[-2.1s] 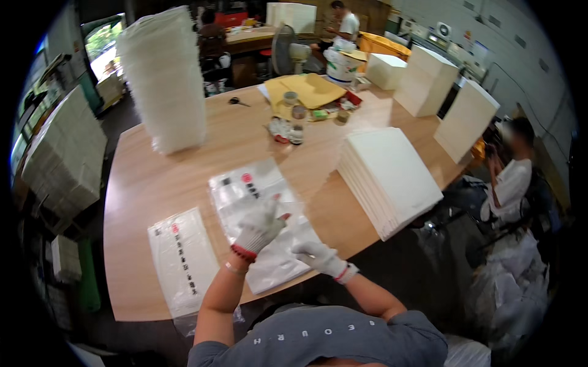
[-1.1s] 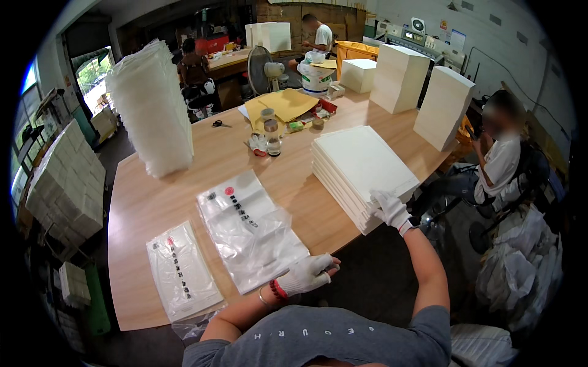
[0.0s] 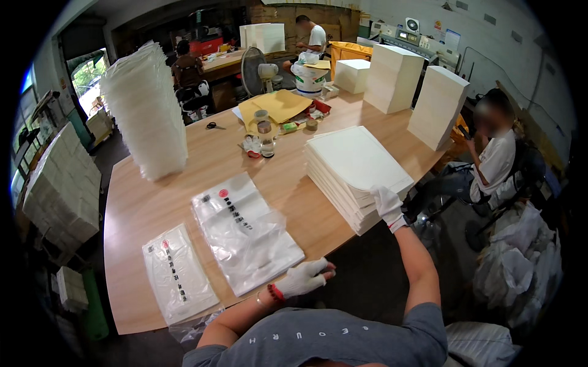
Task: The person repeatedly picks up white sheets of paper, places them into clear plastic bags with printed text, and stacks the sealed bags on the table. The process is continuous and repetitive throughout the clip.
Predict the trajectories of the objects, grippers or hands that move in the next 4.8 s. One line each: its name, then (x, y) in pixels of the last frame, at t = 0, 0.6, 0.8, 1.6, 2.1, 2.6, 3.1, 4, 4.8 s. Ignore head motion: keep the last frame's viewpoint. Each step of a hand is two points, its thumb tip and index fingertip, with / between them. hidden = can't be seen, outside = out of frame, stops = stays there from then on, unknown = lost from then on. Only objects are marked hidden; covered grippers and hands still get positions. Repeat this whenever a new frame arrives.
clear printed plastic bag: (243, 229) (240, 228) (239, 230) (242, 215) (247, 226) (266, 261) (258, 258) (178, 281) (178, 281)
bundle of white paper sheets: (362, 163) (344, 216) (337, 216) (266, 246) (267, 265) (265, 260) (256, 255) (176, 277) (176, 277)
left hand: (330, 274)/(333, 268) (327, 271)/(315, 241) (301, 262)/(293, 238) (272, 250)/(273, 240) (231, 265)/(226, 263) (269, 314)/(263, 309) (247, 315)/(247, 314) (247, 312)/(244, 308) (219, 228)/(222, 226)
right hand: (373, 196)/(373, 192) (345, 242)/(341, 233) (328, 249)/(336, 234) (286, 226)/(293, 212) (289, 245)/(296, 242) (319, 289)/(327, 288) (298, 278)/(293, 277) (280, 295)/(279, 296) (274, 247)/(272, 240)

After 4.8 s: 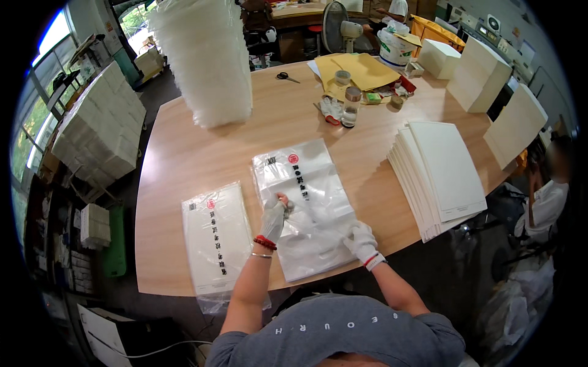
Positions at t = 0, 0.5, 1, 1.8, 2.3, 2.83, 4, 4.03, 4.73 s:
clear printed plastic bag: (305, 207) (308, 204) (372, 232) (325, 230) (305, 216) (310, 196) (309, 249) (295, 245) (222, 246)
bundle of white paper sheets: (447, 169) (447, 169) (452, 171) (411, 230) (346, 252) (334, 238) (307, 240) (293, 235) (221, 240)
left hand: (288, 200)/(291, 199) (328, 207)/(323, 187) (362, 252)/(367, 234) (384, 282)/(391, 261) (341, 232)/(342, 223) (305, 235)/(302, 221) (282, 311)/(286, 315) (270, 315)/(274, 317) (249, 288)/(248, 286)
right hand: (343, 235)/(343, 227) (328, 240)/(322, 231) (444, 213)/(450, 199) (399, 264)/(402, 251) (356, 262)/(356, 252) (359, 212)/(364, 205) (345, 280)/(339, 272) (335, 279)/(330, 271) (303, 289)/(302, 291)

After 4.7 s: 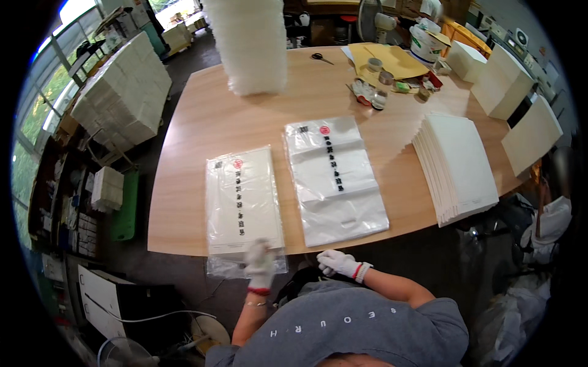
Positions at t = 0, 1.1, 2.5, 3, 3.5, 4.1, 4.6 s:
clear printed plastic bag: (335, 181) (332, 174) (342, 178) (339, 180) (355, 167) (343, 179) (351, 210)
bundle of white paper sheets: (462, 162) (462, 162) (434, 208) (426, 201) (364, 205) (345, 215) (350, 204)
left hand: (267, 250)/(267, 248) (339, 169)/(339, 166) (408, 224)/(408, 225) (383, 233)/(389, 203) (380, 217)/(386, 198) (310, 223)/(309, 218) (314, 273)/(315, 270)
right hand: (319, 259)/(317, 261) (352, 209)/(356, 197) (435, 251)/(436, 244) (409, 234)/(417, 222) (375, 217)/(380, 207) (382, 218)/(383, 204) (394, 263)/(394, 250)

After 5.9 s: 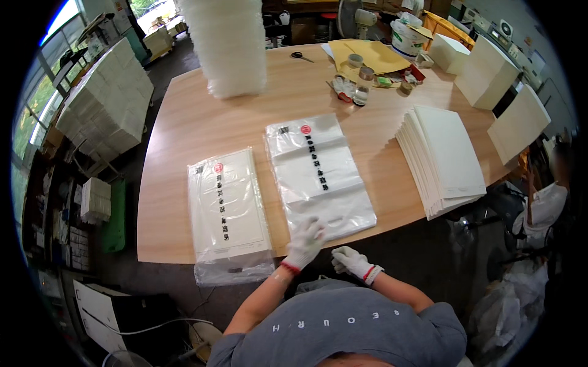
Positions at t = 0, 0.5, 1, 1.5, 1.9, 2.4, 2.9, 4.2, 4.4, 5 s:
clear printed plastic bag: (320, 178) (320, 173) (319, 170) (328, 164) (337, 170) (331, 174) (319, 174) (340, 174) (343, 191) (342, 215)
bundle of white paper sheets: (450, 152) (450, 152) (450, 152) (450, 152) (454, 153) (418, 215) (424, 208) (346, 219) (345, 221) (342, 210)
left hand: (318, 235)/(315, 228) (329, 208)/(327, 206) (333, 161)/(334, 159) (330, 170)/(330, 151) (390, 224)/(393, 216) (390, 238)/(388, 225) (348, 207)/(349, 191) (311, 211)/(307, 207) (314, 231)/(309, 228) (307, 272)/(307, 269)
right hand: (335, 254)/(333, 254) (341, 218)/(337, 218) (324, 191)/(326, 181) (422, 199)/(427, 184) (449, 187)/(452, 183) (442, 231)/(432, 225) (410, 238)/(415, 226) (376, 217)/(380, 193) (377, 244)/(381, 220) (384, 269)/(381, 262)

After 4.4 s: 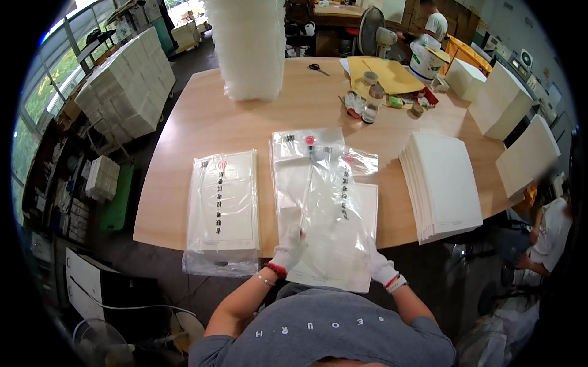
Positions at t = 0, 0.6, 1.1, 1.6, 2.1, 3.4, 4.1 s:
clear printed plastic bag: (338, 204) (333, 227) (225, 197) (224, 206) stops
bundle of white paper sheets: (336, 234) (334, 222) (225, 190) (224, 201) stops
clear printed plastic bag: (296, 174) (296, 174) (296, 174) (296, 174) (318, 185) (340, 173) (341, 190)
bundle of white paper sheets: (447, 182) (447, 182) (447, 182) (447, 182) (447, 182) (447, 182) (412, 230)
left hand: (304, 239)/(300, 235) (290, 277)/(291, 274) (194, 251)/(201, 253) (247, 284)/(249, 283) (325, 226)/(322, 226) (328, 193)/(332, 172) (381, 248)/(383, 245)
right hand: (364, 261)/(373, 237) (368, 287)/(367, 280) (270, 253)/(266, 251) (297, 266)/(296, 266) (344, 263)/(342, 261) (431, 229)/(443, 215) (415, 262)/(418, 257)

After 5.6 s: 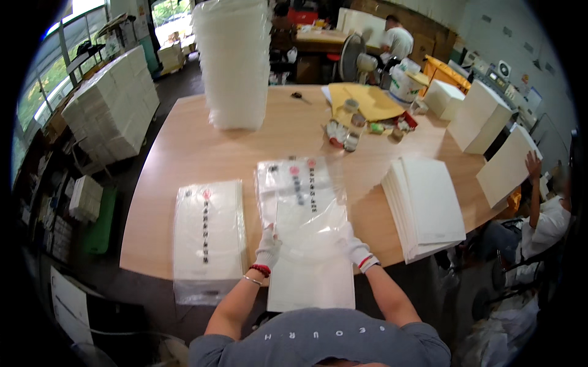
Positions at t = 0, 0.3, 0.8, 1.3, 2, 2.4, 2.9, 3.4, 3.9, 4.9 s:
clear printed plastic bag: (308, 207) (311, 227) (309, 255) (205, 225) (209, 235) stops
bundle of white paper sheets: (311, 257) (314, 259) (309, 250) (205, 218) (209, 230) stops
clear printed plastic bag: hidden (292, 187) (292, 187) (292, 187) (301, 218) (304, 214) (302, 210) (314, 209) (331, 221) (322, 211)
bundle of white paper sheets: (433, 200) (433, 200) (433, 200) (433, 200) (433, 200) (433, 200) (433, 200) (433, 200) (435, 197) (377, 242)
left hand: (276, 239)/(273, 227) (277, 278)/(275, 277) (275, 309)/(276, 310) (179, 285)/(183, 287) (314, 260)/(309, 253) (311, 242)/(307, 241) (316, 202)/(319, 195) (316, 213)/(318, 191) (374, 278)/(380, 268) (347, 267)/(351, 254)
right hand: (342, 243)/(351, 223) (348, 279)/(355, 257) (359, 303)/(354, 296) (253, 280)/(248, 281) (318, 290)/(316, 291) (317, 252)/(312, 252) (303, 235)/(307, 223) (404, 244)/(417, 227) (436, 221)/(439, 219) (459, 235)/(463, 237)

